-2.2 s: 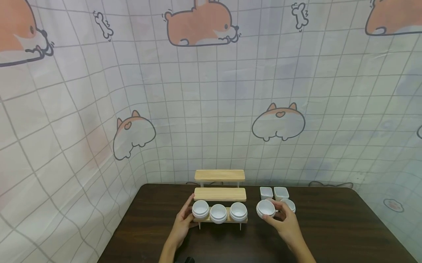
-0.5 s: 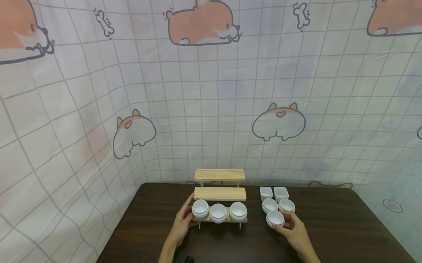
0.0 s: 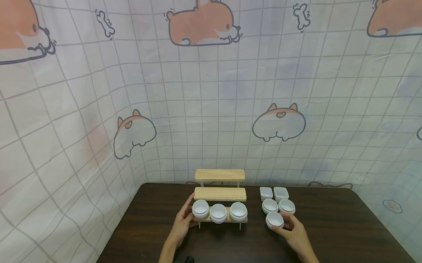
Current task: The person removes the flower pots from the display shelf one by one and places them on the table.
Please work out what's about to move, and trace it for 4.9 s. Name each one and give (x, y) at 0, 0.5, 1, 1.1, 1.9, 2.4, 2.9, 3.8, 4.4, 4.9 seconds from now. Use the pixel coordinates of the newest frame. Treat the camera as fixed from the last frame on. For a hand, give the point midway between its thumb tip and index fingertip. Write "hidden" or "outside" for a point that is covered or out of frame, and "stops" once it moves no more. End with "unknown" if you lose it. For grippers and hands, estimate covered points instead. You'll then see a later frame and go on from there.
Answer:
right hand: (272, 216) (271, 216) (271, 217) (271, 217) (272, 216) (273, 209) (261, 208) (240, 207) (235, 206) (236, 207)

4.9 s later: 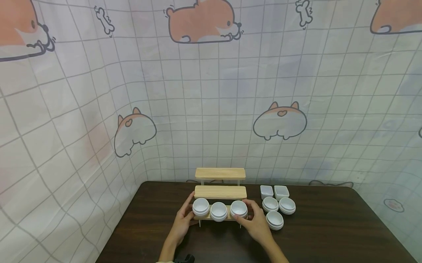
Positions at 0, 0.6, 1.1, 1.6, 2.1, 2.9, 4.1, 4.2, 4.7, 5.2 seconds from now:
round white flower pot: (239, 209) (239, 209) (239, 209) (241, 208) (244, 208) (251, 207) (267, 210) (269, 210) (276, 212) (283, 215)
right hand: (236, 205) (236, 205) (236, 205) (239, 203) (241, 203) (248, 202) (263, 204) (264, 204) (271, 206) (277, 209)

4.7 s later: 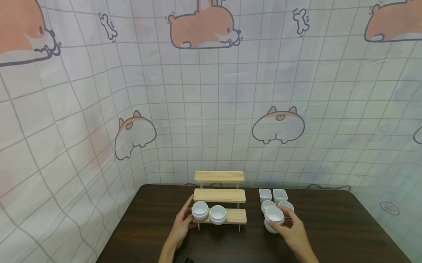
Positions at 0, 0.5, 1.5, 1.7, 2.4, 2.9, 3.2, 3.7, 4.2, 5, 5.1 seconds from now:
round white flower pot: (274, 216) (282, 219) (291, 221) stops
right hand: (270, 209) (276, 212) (286, 214) stops

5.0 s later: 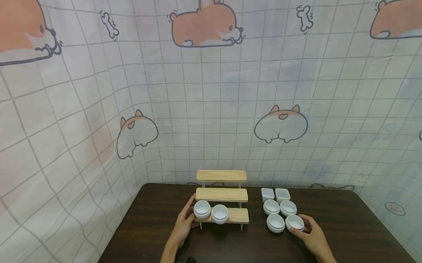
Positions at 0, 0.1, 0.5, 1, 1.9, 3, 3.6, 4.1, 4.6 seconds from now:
right hand: (289, 217) (290, 216) (289, 208) (254, 205) (220, 211) (217, 210) (217, 210) stops

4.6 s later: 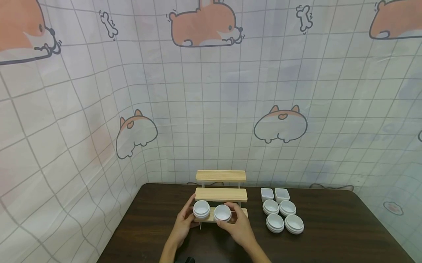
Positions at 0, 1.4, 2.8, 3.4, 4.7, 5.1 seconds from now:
round white flower pot: (222, 214) (233, 213) (255, 216) (262, 220) (280, 229) (282, 231)
right hand: (220, 209) (230, 208) (250, 210) (258, 214) (275, 223) (277, 225)

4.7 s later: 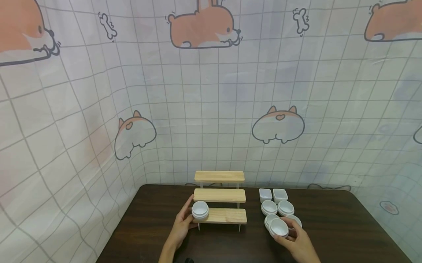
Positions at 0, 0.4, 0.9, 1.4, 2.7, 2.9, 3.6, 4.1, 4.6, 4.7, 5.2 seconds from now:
round white flower pot: (278, 229) (281, 231) (282, 234) (282, 238) (280, 241) stops
right hand: (273, 223) (276, 225) (277, 228) (277, 232) (276, 235) (276, 235) (276, 235) (276, 226) (256, 214) (250, 215) (227, 215)

